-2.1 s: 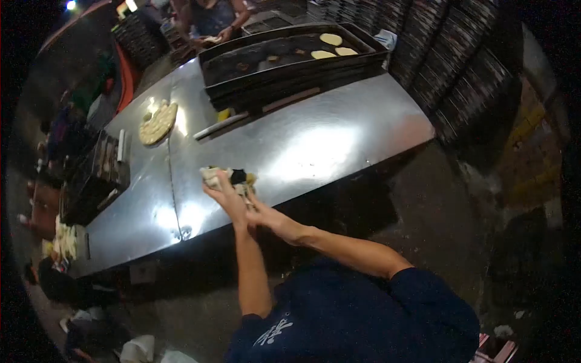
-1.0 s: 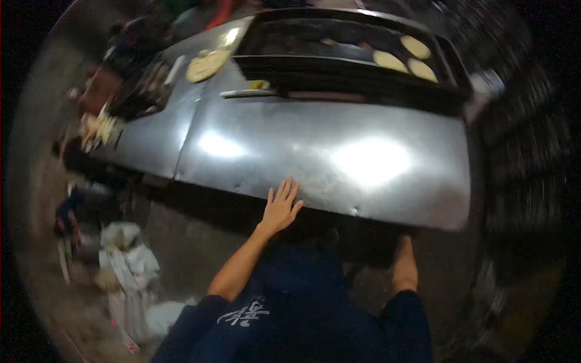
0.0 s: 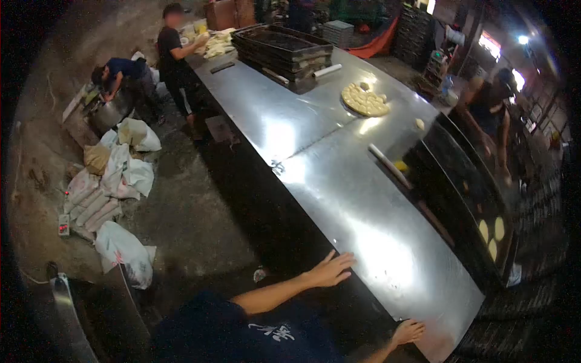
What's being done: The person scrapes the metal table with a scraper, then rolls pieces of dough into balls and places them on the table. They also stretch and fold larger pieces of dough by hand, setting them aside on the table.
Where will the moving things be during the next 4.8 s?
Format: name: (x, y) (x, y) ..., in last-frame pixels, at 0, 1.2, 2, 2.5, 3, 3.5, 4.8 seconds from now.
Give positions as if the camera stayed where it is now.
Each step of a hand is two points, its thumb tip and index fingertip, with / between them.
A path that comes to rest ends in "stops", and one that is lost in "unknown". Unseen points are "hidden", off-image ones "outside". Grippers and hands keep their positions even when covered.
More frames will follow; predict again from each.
dark rectangular scraper: (222, 67) (222, 67) (238, 75) (259, 139) (322, 198) (368, 254) (391, 273)
left hand: (348, 274)/(354, 261) (215, 72)/(210, 65) (230, 73)/(232, 71) (254, 134)/(259, 139) (321, 184)/(329, 196) (372, 243)/(371, 244) (395, 262)/(393, 261)
right hand: (416, 321)/(424, 325) (248, 109)/(256, 101) (226, 84)/(233, 76) (251, 145)/(256, 146) (313, 204)/(317, 206) (368, 265)/(371, 264) (386, 284)/(392, 283)

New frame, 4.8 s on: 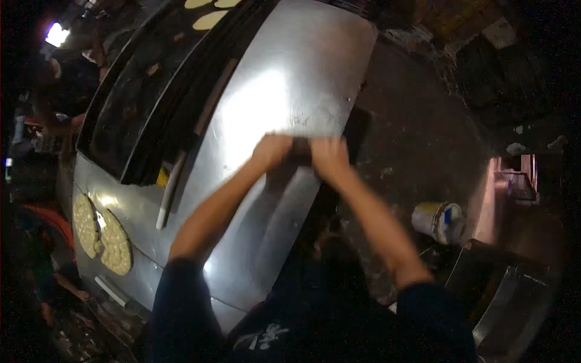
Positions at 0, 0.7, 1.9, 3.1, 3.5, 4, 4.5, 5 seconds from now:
dark rectangular scraper: (301, 150) (314, 130) (286, 132) (308, 138) (268, 239) (288, 342) (194, 346) outside
left hand: (285, 150)/(284, 151) (298, 129)/(294, 133) (269, 153)/(266, 155) (297, 138)/(302, 126) (261, 264)/(258, 246) (299, 359)/(290, 354) outside (325, 349)/(330, 344)
right hand: (318, 153)/(313, 145) (329, 142)/(329, 137) (301, 149)/(301, 147) (324, 137)/(324, 131) (280, 247)/(274, 238) (292, 353)/(287, 353) outside outside

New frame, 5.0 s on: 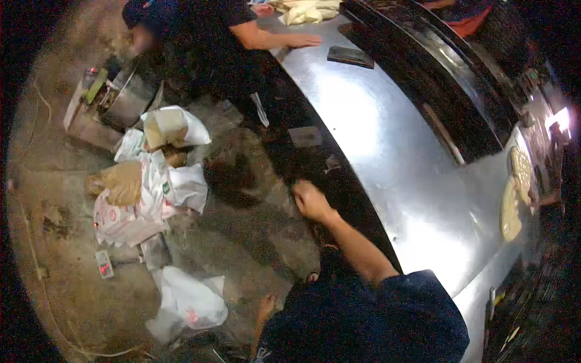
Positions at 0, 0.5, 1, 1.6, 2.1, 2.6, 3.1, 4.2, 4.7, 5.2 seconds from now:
white rolling pin: (491, 307) (491, 307) (491, 307) (491, 307) (491, 307) (491, 307) (491, 307) (491, 307) (491, 307) (485, 324)
left hand: (273, 296)/(271, 298) (266, 279)/(265, 277) (371, 320)/(374, 309) (446, 355)/(458, 344) outside outside outside/(438, 359) (499, 261)/(503, 247) (494, 286)/(498, 283) (450, 359)/(460, 354)
right hand: (298, 196)/(296, 191) (398, 313)/(391, 315) (328, 362)/outside outside outside outside outside (448, 359)/(452, 362) (450, 360)/outside outside

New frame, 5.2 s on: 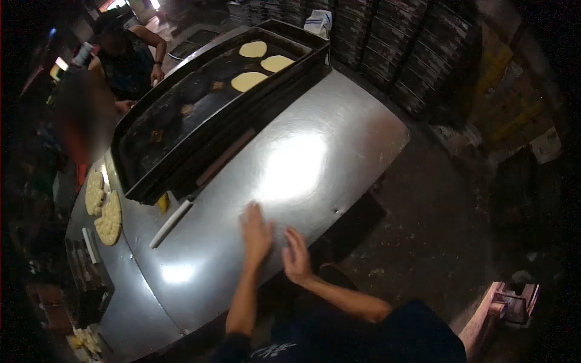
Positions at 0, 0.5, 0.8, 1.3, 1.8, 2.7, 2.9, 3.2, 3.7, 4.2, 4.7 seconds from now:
white rolling pin: (172, 223) (178, 235) (178, 235) (178, 235) (178, 235) (178, 235) (178, 235) (178, 235) (234, 237) (355, 195) (285, 118)
left hand: (266, 222)/(254, 206) (310, 153)/(298, 135) (218, 285)/(197, 278) (153, 229)/(141, 228) (159, 214)/(152, 205) (386, 149)/(386, 131) (317, 195)/(308, 175) (234, 295)/(222, 282) (181, 271)/(167, 276) (300, 210)/(286, 189) (220, 289)/(202, 289)
right hand: (286, 249)/(286, 231) (414, 222)/(413, 215) (331, 223)/(326, 214) (257, 235)/(244, 222) (257, 232)/(248, 218) (372, 228)/(365, 223) (359, 232)/(352, 227) (271, 257)/(260, 252) (258, 239)/(255, 229) (373, 210)/(376, 200) (307, 118)/(301, 108)

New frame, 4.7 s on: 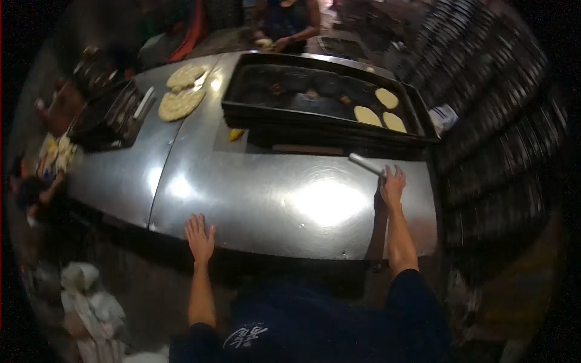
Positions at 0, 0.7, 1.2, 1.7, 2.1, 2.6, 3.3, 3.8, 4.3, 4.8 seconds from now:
white rolling pin: (369, 165) hidden hidden hidden (382, 155) stops
small dough ball: hidden hidden (180, 122) (206, 181) (186, 201) (217, 227) (206, 216) (183, 190) (184, 186) (300, 135)
small dough ball: hidden hidden hidden (211, 187) (239, 215) (255, 238) (243, 226) (264, 223) (266, 224) (444, 240)
left hand: (214, 227)/(200, 214) (196, 188)/(185, 175) (179, 109)/(176, 118) (199, 170)/(200, 168) (185, 199)/(188, 197) (221, 215)/(217, 212) (208, 207)/(205, 207) (190, 191)/(186, 190) (187, 179)/(184, 176) (309, 142)/(301, 125)
right hand: (383, 179)/(385, 169) (326, 196)/(334, 184) (270, 196)/(277, 180) (258, 197)/(262, 183) (230, 212)/(235, 205) (244, 228)/(246, 222) (233, 210)/(237, 210) (245, 210)/(247, 210) (262, 213)/(269, 213) (437, 240)/(452, 242)

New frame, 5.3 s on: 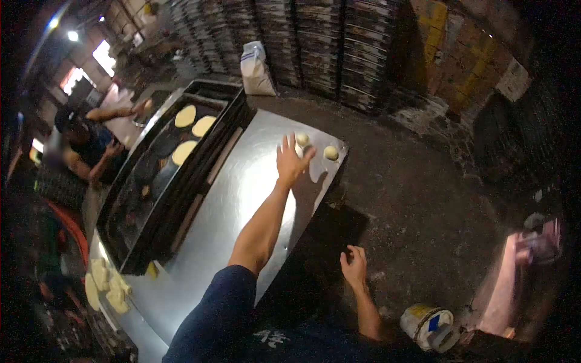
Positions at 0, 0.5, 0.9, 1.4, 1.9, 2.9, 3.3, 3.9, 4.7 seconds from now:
small dough ball: hidden hidden hidden (127, 307) (191, 307) (182, 329) (180, 324) (181, 338) (174, 334)
small dough ball: hidden hidden hidden (130, 301) (200, 310) (216, 284) (215, 285) (235, 302) (248, 278)
left hand: (310, 150)/(292, 136) (191, 309)/(175, 304) (124, 304)/(125, 304) (120, 301)/(124, 304) (194, 309)/(190, 304) (185, 321)/(185, 322) (182, 320)/(183, 319) (187, 328)/(186, 329) (173, 327)/(168, 328)
right hand: (343, 253)/(348, 245) (252, 274)/(247, 258) (204, 296)/(196, 278) (205, 292)/(200, 276) (201, 319)/(192, 304) (212, 292)/(213, 289) (212, 290)/(215, 288) (223, 302)/(225, 299) (242, 278)/(248, 264)

